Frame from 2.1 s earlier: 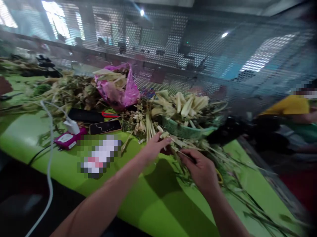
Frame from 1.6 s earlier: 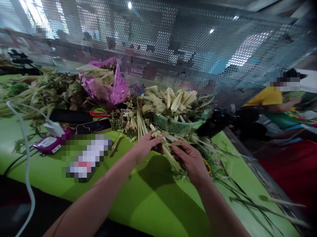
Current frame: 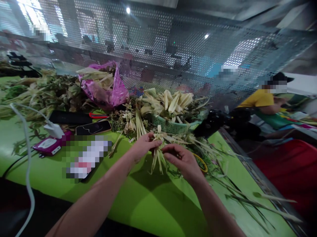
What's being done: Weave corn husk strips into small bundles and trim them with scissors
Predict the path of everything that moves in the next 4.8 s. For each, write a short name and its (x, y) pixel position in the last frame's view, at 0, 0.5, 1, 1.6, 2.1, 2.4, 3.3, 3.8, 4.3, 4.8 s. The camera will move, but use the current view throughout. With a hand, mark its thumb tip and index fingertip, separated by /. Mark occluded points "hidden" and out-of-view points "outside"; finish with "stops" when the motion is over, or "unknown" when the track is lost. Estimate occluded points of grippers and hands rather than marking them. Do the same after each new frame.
woven corn husk bundle: (158, 145) (156, 136) (154, 136) (157, 140) (159, 144) (159, 143) (157, 137) (157, 133) (160, 132) (163, 135)
scissors with red and yellow handles: (199, 163) (186, 160) (196, 155) (187, 163) (184, 164) (183, 164) (188, 161) (190, 159) (180, 160) (180, 161)
left hand: (164, 142)/(161, 140) (158, 135)/(159, 133) (160, 135)/(160, 136) (164, 138)/(163, 140) (167, 142)/(165, 145) (166, 142)/(164, 144) (158, 137)/(157, 131) (157, 135)/(152, 130) (159, 136)/(152, 133) (163, 139)/(157, 138)
right hand: (166, 153)/(164, 152) (192, 163)/(187, 154) (193, 156)/(190, 144) (184, 169)/(176, 149) (178, 168)/(172, 151) (177, 165)/(170, 154) unknown

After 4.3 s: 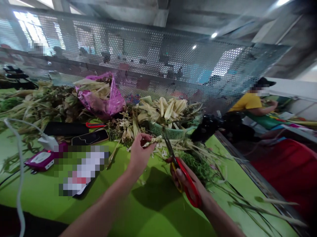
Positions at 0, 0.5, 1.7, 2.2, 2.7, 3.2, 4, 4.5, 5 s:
woven corn husk bundle: (157, 140) (161, 143) (163, 143) (164, 143) (163, 143) (163, 142) (166, 142) (166, 143) (154, 133)
scissors with red and yellow handles: (178, 168) (177, 169) (180, 170) (181, 170) (181, 171) (181, 172) (182, 173) (183, 173) (185, 171)
left hand: (156, 144)/(149, 141) (161, 147)/(154, 145) (159, 149)/(158, 150) (159, 149)/(158, 150) (158, 149)/(157, 149) (160, 147)/(156, 148) (160, 149)/(159, 152) (161, 149)/(159, 152) (152, 139)/(144, 140)

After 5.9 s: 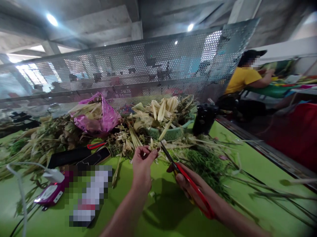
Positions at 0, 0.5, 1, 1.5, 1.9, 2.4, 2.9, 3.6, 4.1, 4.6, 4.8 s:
woven corn husk bundle: (158, 142) (158, 144) (158, 144) (147, 140) (148, 145) (150, 148) (150, 152) (149, 152) (146, 145) (156, 151) (161, 154)
scissors with red and yellow handles: (182, 175) (183, 175) (184, 173) (183, 177) (183, 169) (181, 169) (180, 174) (180, 175) (179, 172) (193, 175) (193, 175)
left hand: (155, 151)/(148, 154) (159, 152)/(152, 147) (160, 152)/(153, 149) (143, 144)/(142, 141) (143, 147)/(143, 148) (145, 148)/(143, 153) (147, 148)/(143, 155) (147, 149)/(143, 154) (141, 145)/(141, 143) (155, 153)/(154, 150) (158, 155)/(158, 151)
right hand: (176, 172)/(168, 169) (177, 172)/(170, 170) (175, 172)/(170, 170) (178, 183)/(171, 168) (182, 180)/(178, 159) (180, 180)/(177, 162) (177, 182)/(175, 166) (179, 180)/(176, 170) (189, 174)/(179, 165) (198, 153)/(190, 148) (175, 166)/(172, 161)

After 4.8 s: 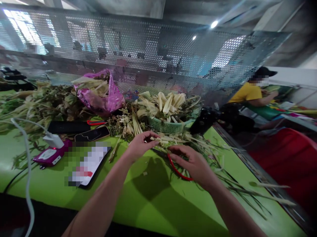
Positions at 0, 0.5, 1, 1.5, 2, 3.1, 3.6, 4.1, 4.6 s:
woven corn husk bundle: (163, 141) (158, 141) (162, 144) (162, 146) (165, 142) (170, 147) (173, 146) (161, 139) (164, 139)
left hand: (161, 141)/(160, 138) (160, 138)/(157, 141) (161, 139)/(160, 143) (163, 140)/(161, 144) (169, 147)/(163, 144) (171, 156)/(169, 153) (168, 150)/(168, 152) (165, 146)/(159, 144) (165, 146)/(161, 144)
right hand: (173, 154)/(170, 150) (161, 150)/(161, 151) (164, 150)/(164, 152) (162, 152)/(161, 153) (169, 147)/(167, 148) (175, 144)/(175, 147) (182, 140)/(182, 143) (164, 152)/(166, 154) (173, 146)/(174, 148)

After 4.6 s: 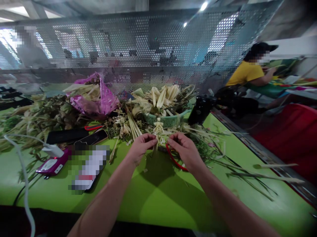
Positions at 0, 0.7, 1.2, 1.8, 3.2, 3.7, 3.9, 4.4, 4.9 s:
woven corn husk bundle: (159, 134) (159, 137) (157, 135) (164, 135) stops
left hand: (160, 141)/(157, 140) (157, 140)/(156, 140) (158, 141)/(157, 139) (164, 144)/(162, 141) (159, 144)/(160, 136) (162, 146)/(163, 140) (161, 146)/(162, 139) (161, 146)/(163, 138) (163, 146)/(164, 138)
right hand: (168, 140)/(170, 142) (165, 142)/(168, 146) (163, 145)/(164, 149) (163, 147)/(166, 150) (166, 145)/(167, 138) (168, 139)/(168, 139) (168, 139)/(168, 139) (166, 141)/(169, 144) (165, 141)/(167, 145)

